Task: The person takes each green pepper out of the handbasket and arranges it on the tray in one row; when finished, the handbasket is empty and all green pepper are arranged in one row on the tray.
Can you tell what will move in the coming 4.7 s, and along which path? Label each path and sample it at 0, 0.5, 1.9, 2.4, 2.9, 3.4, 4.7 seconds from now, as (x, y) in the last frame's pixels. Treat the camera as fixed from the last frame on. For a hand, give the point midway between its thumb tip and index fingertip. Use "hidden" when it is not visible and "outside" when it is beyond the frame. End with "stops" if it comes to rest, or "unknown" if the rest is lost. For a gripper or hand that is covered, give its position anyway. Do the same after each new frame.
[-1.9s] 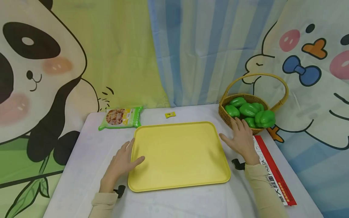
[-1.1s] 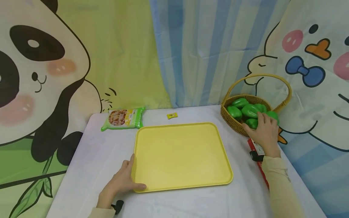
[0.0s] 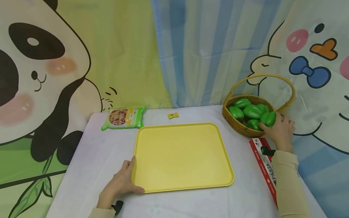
green bell pepper: (269, 119) (256, 116) (194, 133) (181, 139) (166, 142) (149, 144) (139, 146)
right hand: (268, 118) (256, 115) (192, 135) (178, 141) (164, 141) (146, 145) (142, 142)

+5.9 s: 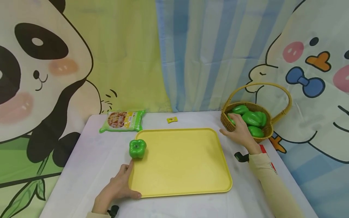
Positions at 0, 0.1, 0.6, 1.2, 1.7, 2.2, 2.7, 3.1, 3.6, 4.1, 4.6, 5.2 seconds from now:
green bell pepper: (251, 119) (251, 119) (247, 118) (247, 115) (247, 116) (250, 117) (253, 116) (254, 115) (249, 113) (231, 114) (208, 123) (188, 134)
right hand: (224, 122) (228, 122) (241, 117) (242, 113) (242, 114) (247, 115) (250, 116) (254, 115) (247, 113) (230, 115) (206, 124) (186, 135)

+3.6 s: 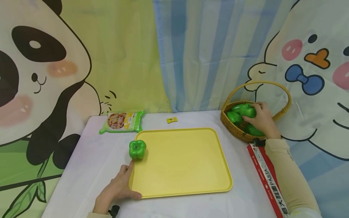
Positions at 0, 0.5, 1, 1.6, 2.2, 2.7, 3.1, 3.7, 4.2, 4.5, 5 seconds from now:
green bell pepper: (248, 112) (230, 113) (207, 122) (188, 134) (179, 142) (171, 143) (164, 145) (158, 147) (155, 149) stops
right hand: (247, 112) (230, 114) (206, 124) (186, 134) (177, 142) (170, 144) (162, 146) (157, 148) (153, 150) stops

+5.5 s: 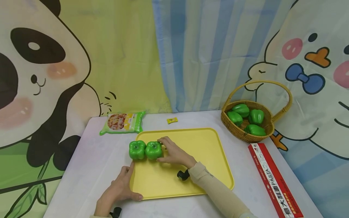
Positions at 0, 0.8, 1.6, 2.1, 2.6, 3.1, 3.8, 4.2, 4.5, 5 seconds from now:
right hand: (155, 151) (177, 146) (206, 132) (225, 124) (241, 123) (254, 122) (254, 124) (251, 122) (249, 123) (249, 124)

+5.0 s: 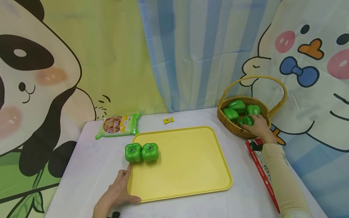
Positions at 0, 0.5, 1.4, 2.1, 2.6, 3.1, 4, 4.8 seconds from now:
green bell pepper: (246, 122) (246, 122) (249, 116) (227, 118) (205, 133) (191, 141) (180, 142) (169, 147)
right hand: (245, 120) (246, 120) (250, 112) (227, 114) (204, 129) (189, 136) (180, 142) (169, 147)

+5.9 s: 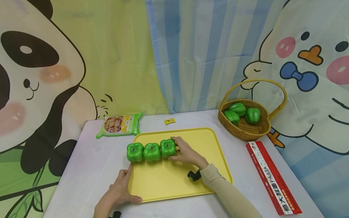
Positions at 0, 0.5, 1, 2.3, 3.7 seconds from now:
right hand: (168, 148) (169, 148) (179, 145) (233, 115) (229, 115)

